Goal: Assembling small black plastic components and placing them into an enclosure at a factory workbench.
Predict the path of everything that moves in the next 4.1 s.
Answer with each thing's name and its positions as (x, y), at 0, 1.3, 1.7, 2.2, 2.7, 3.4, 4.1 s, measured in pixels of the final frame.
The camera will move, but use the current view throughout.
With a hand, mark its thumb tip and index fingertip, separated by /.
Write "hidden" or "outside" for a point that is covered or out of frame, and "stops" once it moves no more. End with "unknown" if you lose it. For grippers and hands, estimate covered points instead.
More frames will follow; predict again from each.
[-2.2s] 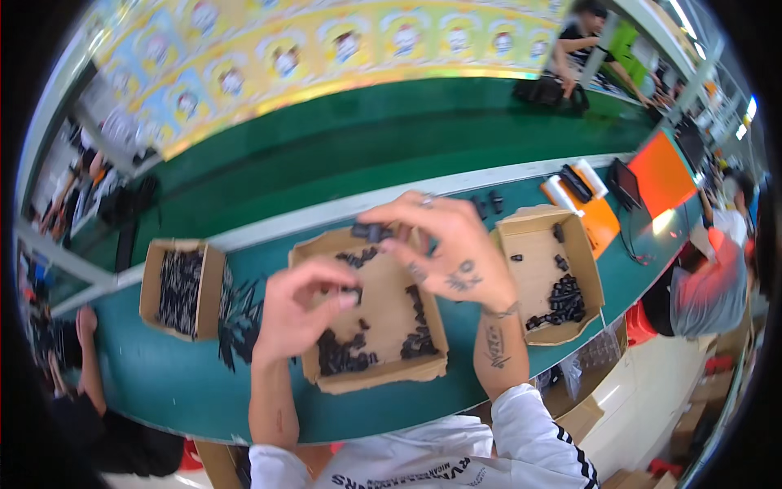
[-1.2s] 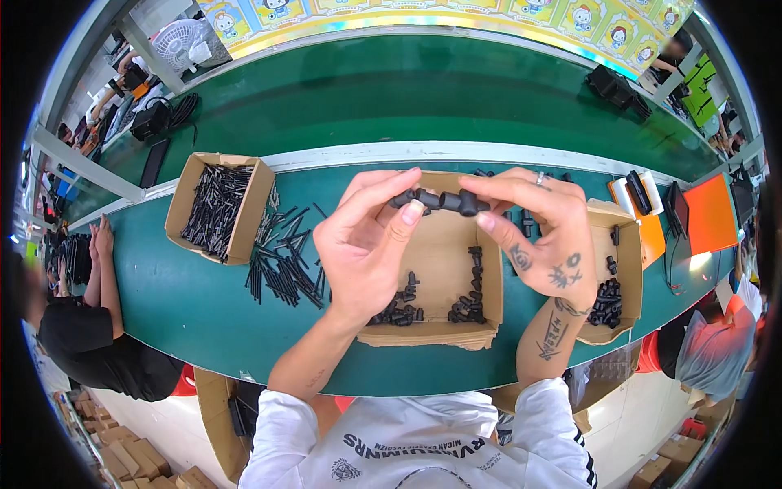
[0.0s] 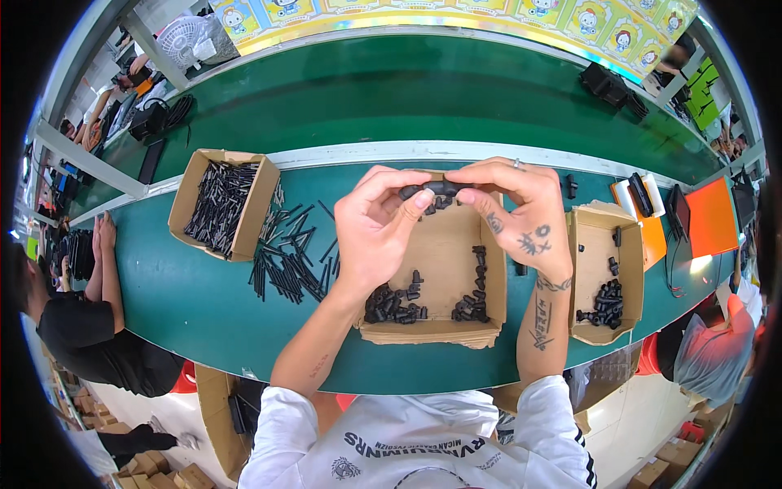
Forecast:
black plastic T-shaped connector: (441, 191) (423, 213) (430, 204) (427, 171) (432, 182) (443, 179) (603, 147)
small black plastic elbow peg: (412, 192) hidden hidden (489, 160) (466, 182) hidden hidden
left hand: (430, 195)/(427, 180) (421, 215)/(416, 193) (418, 208)/(406, 184) (404, 187)/(398, 173) (408, 196)/(401, 181) (422, 199)/(424, 189) (520, 103)/(522, 82)
right hand: (464, 192)/(455, 172) (421, 222)/(438, 203) (439, 227)/(441, 189) (497, 172)/(483, 138) (476, 192)/(468, 134) (441, 200)/(456, 138) (594, 149)/(614, 128)

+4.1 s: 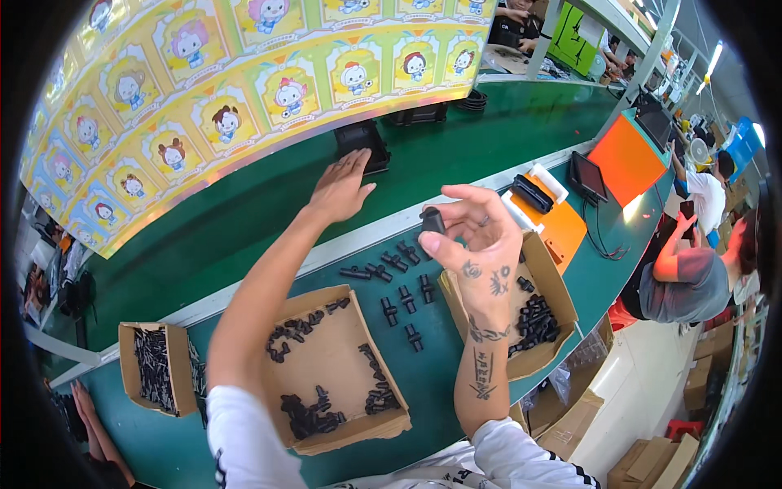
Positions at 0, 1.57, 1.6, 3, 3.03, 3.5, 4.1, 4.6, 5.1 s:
black plastic T-shaped connector: (433, 222) (475, 426) (475, 426) (472, 421) (472, 421) (466, 421) (467, 419) (468, 417) (463, 429)
black plastic enclosure with green logo: (363, 145) (396, 456) (396, 456) (392, 452) (392, 452) (392, 452) (401, 447) (407, 445) (407, 444)
left hand: (371, 180)/(366, 157) (421, 457)/(408, 432) (423, 456)/(407, 429) (428, 457)/(412, 429) (428, 457)/(412, 429) (428, 457)/(413, 430) (452, 462)/(457, 442) (459, 462)/(470, 440) (456, 464)/(470, 436)
right hand: (417, 237)/(445, 188) (484, 443)/(479, 424) (484, 443)/(479, 424) (474, 443)/(473, 424) (475, 441)/(475, 423) (471, 430)/(474, 421) (471, 430)/(471, 423) (473, 428)/(469, 418) (467, 439)/(464, 432)

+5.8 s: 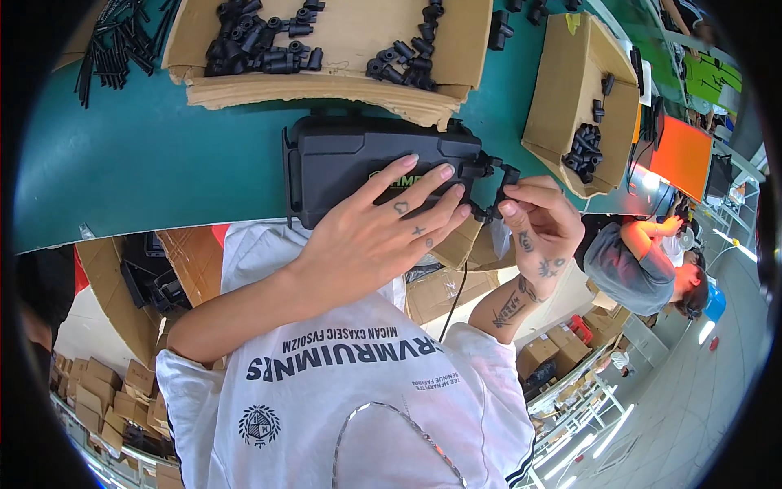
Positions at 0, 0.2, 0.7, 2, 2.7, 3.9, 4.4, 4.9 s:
black plastic T-shaped connector: (506, 187) (502, 187) (506, 188) (503, 190) (483, 209) (465, 201) (595, 200) hidden
black plastic enclosure with green logo: (384, 171) (384, 171) (385, 170) (374, 171) (371, 170) (367, 186) (458, 157) hidden
left hand: (415, 242)/(463, 210) (417, 242)/(462, 209) (413, 242)/(462, 209) (467, 226)/(506, 175) (462, 219)/(495, 173) (415, 261)/(456, 221) (334, 377)/(337, 361) (361, 235)/(378, 223)
right hand: (495, 205)/(508, 188) (487, 209)/(503, 194) (488, 210)/(507, 194) (484, 212)/(501, 196) (480, 207)/(491, 190) (453, 242)/(479, 172) (558, 245)/(610, 159) unknown

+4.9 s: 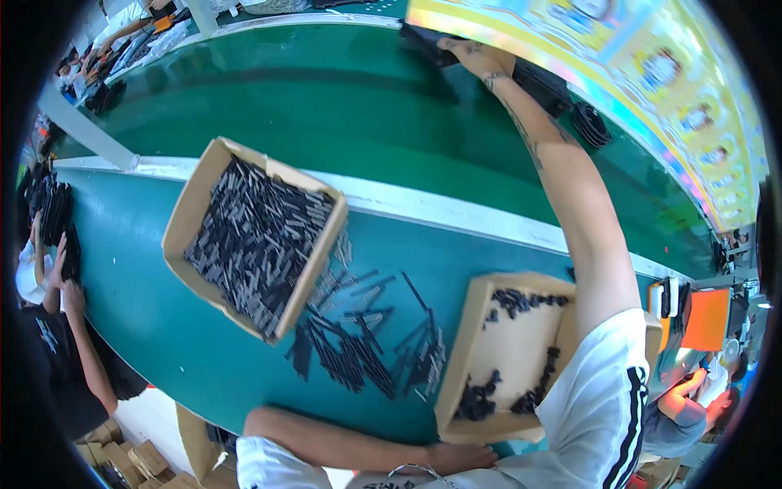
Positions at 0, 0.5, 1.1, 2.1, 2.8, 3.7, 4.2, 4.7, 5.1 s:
black plastic T-shaped connector: hidden hidden hidden (650, 327) (619, 407) (589, 341) (600, 338) (616, 350) (602, 363)
small black plastic elbow peg: hidden hidden hidden (582, 360) (612, 401) (576, 339) (586, 341) (597, 362) (589, 359)
small black plastic elbow peg: hidden hidden hidden hidden (530, 367) (530, 367) (575, 342) (654, 367) (632, 391)
left hand: (475, 464)/(488, 459) (464, 466)/(479, 459) (508, 377)/(511, 360) (588, 368)/(587, 351) (601, 411)/(610, 405) (572, 350)/(578, 324) (576, 357)/(586, 332) (585, 373)/(602, 361) (582, 366)/(594, 349)
right hand: (441, 41)/(467, 30) (482, 81)/(483, 83) (607, 353)/(615, 340) (649, 335)/(655, 323) (621, 410)/(637, 395) (517, 347)/(515, 326) (557, 336)/(563, 323) (631, 348)/(633, 335) (605, 378)/(618, 364)

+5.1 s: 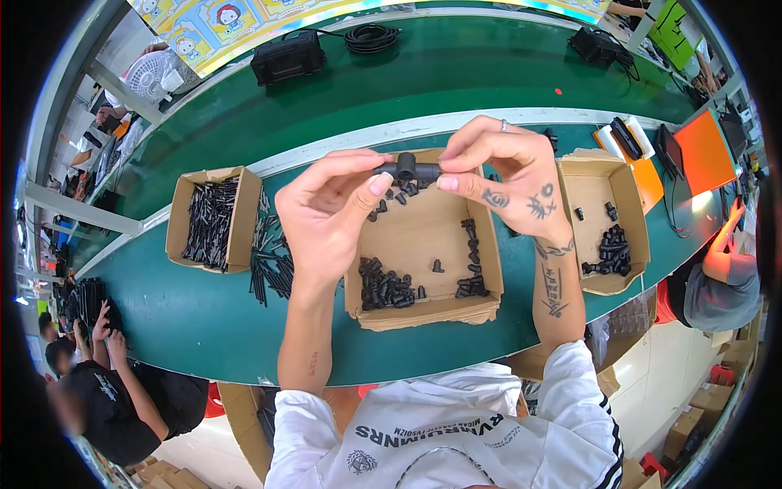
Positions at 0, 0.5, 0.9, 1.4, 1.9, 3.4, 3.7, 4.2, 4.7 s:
black plastic T-shaped connector: (412, 170) (434, 241) (440, 183) (439, 186) (444, 189) (485, 271) (490, 280) (498, 285) (497, 290)
left hand: (386, 180)/(378, 158) (409, 219)/(398, 176) (450, 223)/(415, 152) (419, 190)/(406, 158) (452, 222)/(414, 165) (479, 227)/(501, 254) (488, 239)/(506, 260) (502, 237)/(510, 270) (499, 240)/(507, 270)
right hand: (444, 187)/(442, 165) (447, 268)/(419, 225) (447, 230)/(459, 133) (450, 230)/(452, 136) (462, 232)/(442, 145) (482, 300)/(488, 249) (487, 306)/(496, 253) (499, 308)/(500, 261) (499, 311)/(498, 264)

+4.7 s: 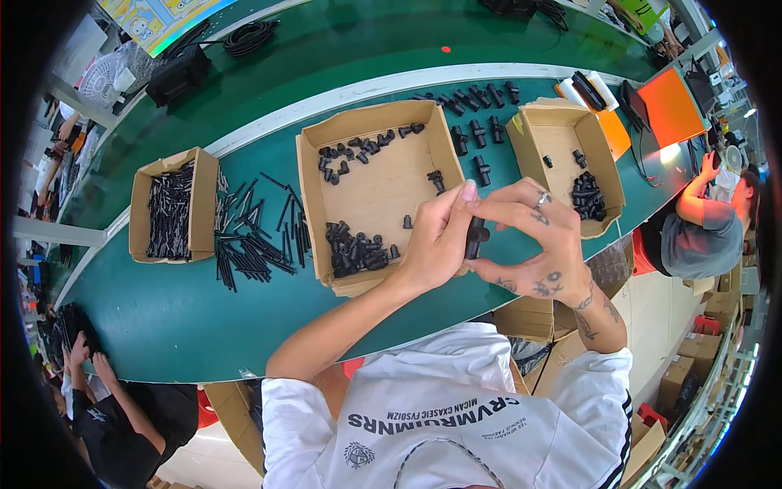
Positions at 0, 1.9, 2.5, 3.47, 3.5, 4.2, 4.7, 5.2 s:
black plastic T-shaped connector: (475, 237) (471, 228) (475, 234) (493, 259) (493, 258) (484, 245) (494, 248) (542, 289)
black plastic enclosure with green logo: hidden (427, 11) (427, 11) (427, 11) (426, 5) (406, 25) (419, 47) (426, 328)
left hand: (471, 185)/(483, 217) (461, 181)/(487, 211) (462, 181)/(485, 215) (416, 55)/(415, 33) (416, 54)/(415, 32) (399, 71)/(385, 48) (378, 47)/(350, 41) (345, 355)/(353, 330)
right hand: (481, 260)/(474, 206) (482, 260)/(472, 225) (479, 261)/(476, 221) (489, 278)/(493, 241) (488, 279)/(493, 241) (479, 263)/(487, 230) (488, 262)/(500, 233) (532, 308)/(548, 273)

